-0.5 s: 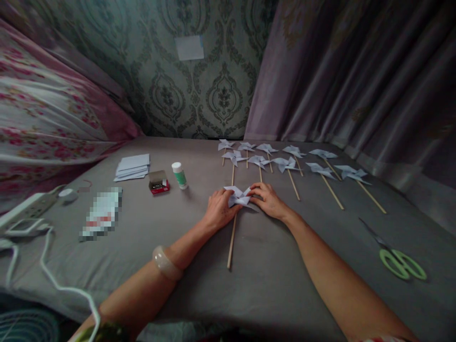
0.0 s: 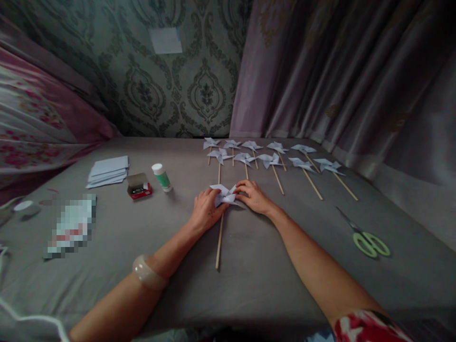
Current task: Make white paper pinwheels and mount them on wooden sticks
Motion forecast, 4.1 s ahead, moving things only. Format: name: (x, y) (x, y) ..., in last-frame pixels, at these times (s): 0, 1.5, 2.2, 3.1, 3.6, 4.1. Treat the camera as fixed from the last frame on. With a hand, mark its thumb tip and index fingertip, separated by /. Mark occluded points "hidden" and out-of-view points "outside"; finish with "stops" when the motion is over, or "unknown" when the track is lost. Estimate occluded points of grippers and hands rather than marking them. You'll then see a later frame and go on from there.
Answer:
white paper pinwheel on a wooden stick: (225, 199) (223, 201) (223, 201) (221, 202) (233, 208) (214, 162)
left hand: (226, 205)/(223, 193) (220, 205)/(217, 195) (222, 205)/(218, 195) (224, 224)/(218, 226) (221, 230)/(221, 231) (215, 191)/(212, 198)
right hand: (234, 196)/(232, 194) (235, 196)/(230, 194) (233, 196)/(228, 194) (245, 189)/(237, 180) (248, 186)/(241, 179) (248, 179)/(244, 177)

